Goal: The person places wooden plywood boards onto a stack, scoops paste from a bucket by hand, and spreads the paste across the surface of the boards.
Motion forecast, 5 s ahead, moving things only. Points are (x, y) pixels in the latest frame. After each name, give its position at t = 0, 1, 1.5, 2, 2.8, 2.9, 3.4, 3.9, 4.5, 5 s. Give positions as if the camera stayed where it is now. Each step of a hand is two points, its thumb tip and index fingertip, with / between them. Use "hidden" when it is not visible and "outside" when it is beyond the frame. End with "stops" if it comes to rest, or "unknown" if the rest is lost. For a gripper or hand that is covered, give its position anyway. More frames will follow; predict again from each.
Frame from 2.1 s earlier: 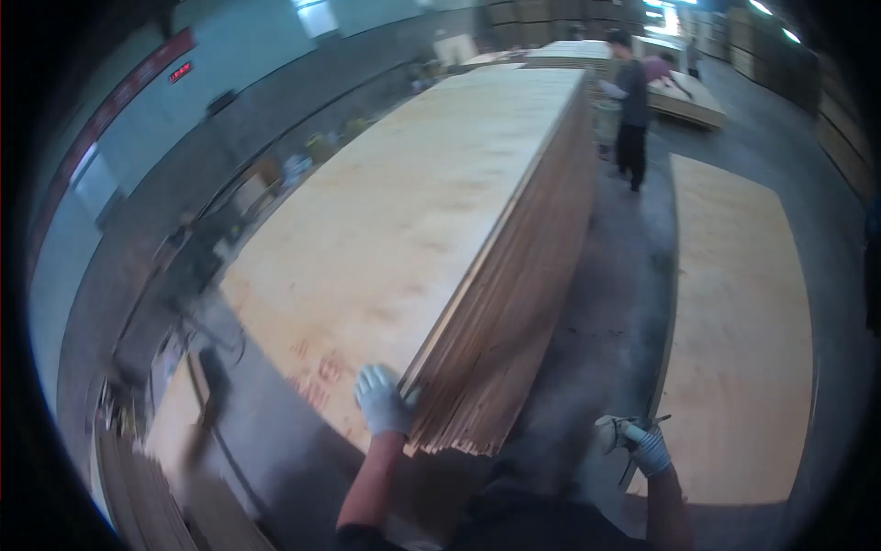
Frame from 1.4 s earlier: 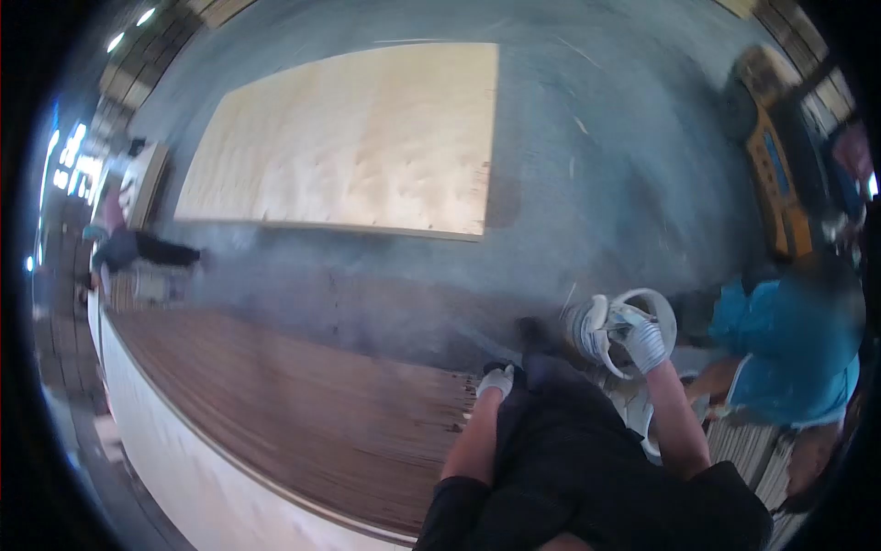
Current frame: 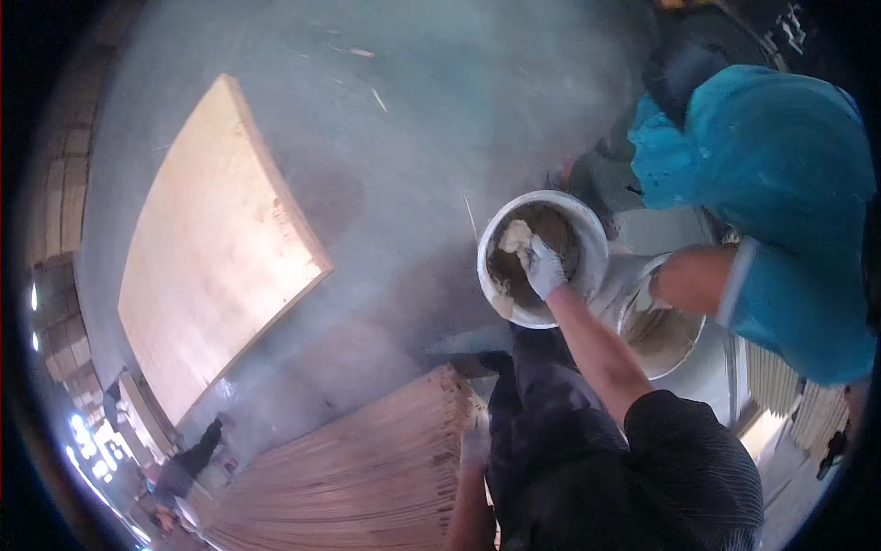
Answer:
putty scraper: (519, 241) outside outside outside outside outside outside outside outside outside
left hand: (488, 422)/(485, 417) outside outside outside outside outside outside outside outside outside
right hand: (536, 240)/(530, 236) outside outside outside outside outside outside outside outside outside

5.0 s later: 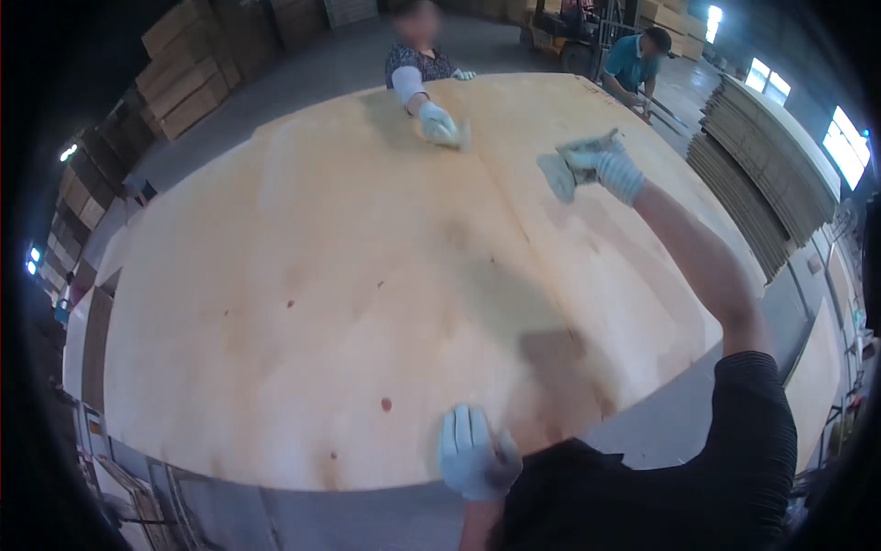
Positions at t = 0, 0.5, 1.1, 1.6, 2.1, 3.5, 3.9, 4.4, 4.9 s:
putty scraper: (567, 168) (488, 150) (601, 324) (436, 398) (288, 476) (204, 453) (134, 280) (161, 243) (132, 399)
left hand: (503, 430)/(478, 411) (517, 416)/(493, 395) (454, 546)/(455, 532) (314, 550)/(318, 539) (207, 509)/(210, 497) (123, 423)/(122, 413) (107, 374)/(103, 369) (107, 384)/(105, 381) (104, 388)/(103, 381)
right hand: (569, 154)/(561, 146) (487, 150)/(482, 147) (604, 317)/(600, 309) (432, 392)/(424, 366) (288, 480)/(286, 468) (204, 461)/(204, 450) (130, 276)/(135, 266) (159, 245)/(162, 238) (128, 390)/(129, 384)

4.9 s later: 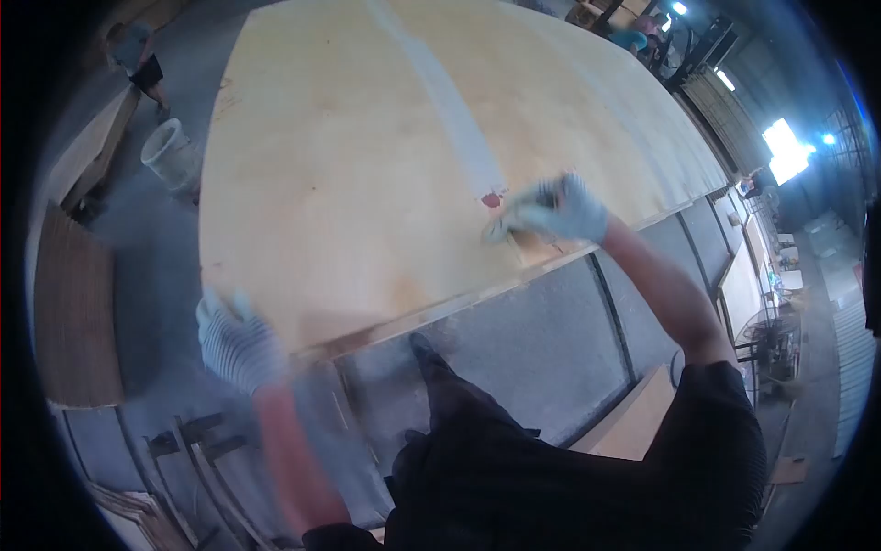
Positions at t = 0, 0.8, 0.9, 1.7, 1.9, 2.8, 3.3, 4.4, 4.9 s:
putty scraper: (507, 223) (332, 178) (306, 151) (246, 76) (307, 16) (240, 8) outside (320, 1) (288, 5)
left hand: (234, 295)/(208, 286) (239, 358)/(205, 328) (229, 371)/(201, 336) (153, 233)/(164, 234) (150, 224)/(156, 232) (219, 53)/(223, 60) (198, 31)/(199, 37) (233, 22)/(231, 25) (263, 6)/(263, 8)
right hand: (510, 203)/(504, 192) (334, 167)/(325, 137) (303, 141)/(300, 121) (244, 66)/(257, 62) (305, 13)/(315, 10) (245, 1)/(250, 4) outside outside (286, 6)/(290, 4)

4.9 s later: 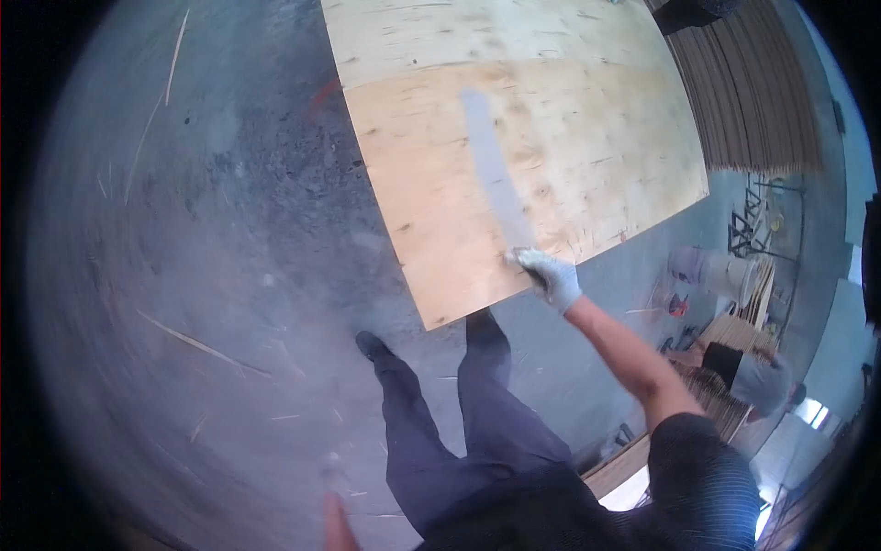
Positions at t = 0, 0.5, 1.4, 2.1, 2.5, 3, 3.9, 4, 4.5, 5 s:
putty scraper: (520, 259) (585, 146) (399, 76) (440, 54) outside outside outside outside outside outside
left hand: (307, 439)/(304, 435) (377, 16)/(365, 8) outside outside outside outside outside outside outside outside
right hand: (522, 266)/(509, 252) (592, 148)/(592, 139) (395, 80)/(407, 74) (440, 50)/(445, 54) outside outside outside outside outside outside

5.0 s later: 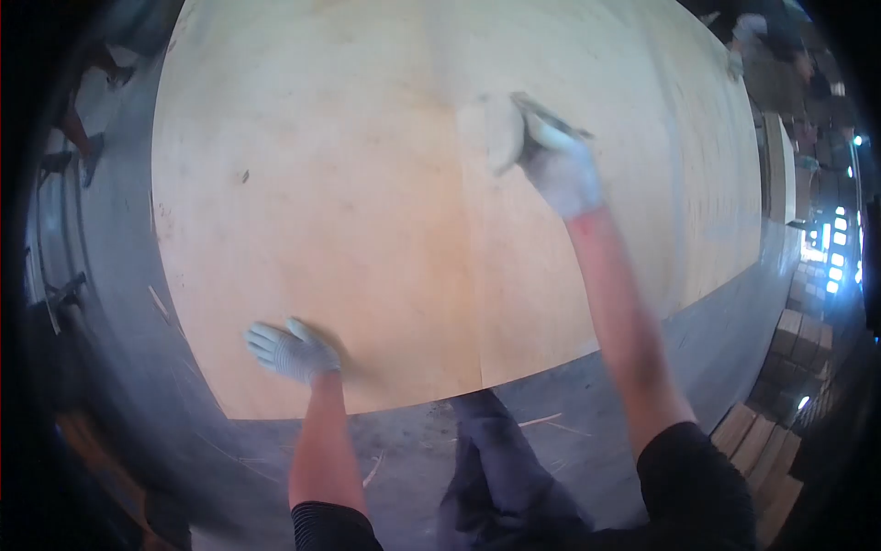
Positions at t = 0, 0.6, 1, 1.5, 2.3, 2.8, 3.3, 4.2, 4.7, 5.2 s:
putty scraper: (507, 129) (467, 375) (333, 433) (310, 367) (105, 476) hidden hidden hidden hidden hidden
left hand: (287, 317)/(253, 325) (288, 322)/(253, 326) (206, 365)/(196, 365) (192, 374)/(218, 379) unknown
right hand: (527, 120)/(511, 106) (469, 382)/(453, 371) (339, 440)/(334, 426) (315, 380)/(310, 363) (101, 473)/(100, 454) unknown

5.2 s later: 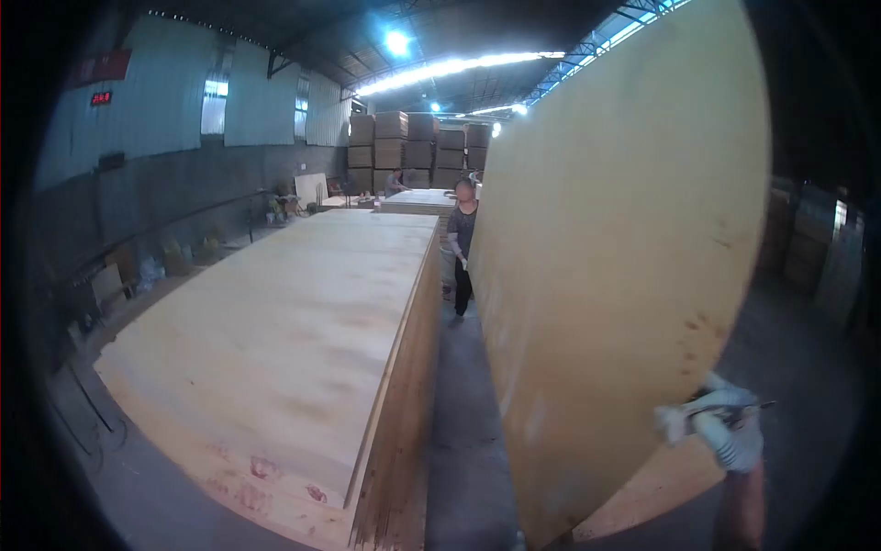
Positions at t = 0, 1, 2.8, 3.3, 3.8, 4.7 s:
putty scraper: (681, 417) (501, 452) hidden hidden outside (288, 409)
large plywood board: (606, 262) (351, 301) stops
left hand: (501, 503)/(504, 511) (449, 475)/(434, 472) unknown
right hand: (695, 418)/(688, 411) (506, 443)/(495, 450) unknown

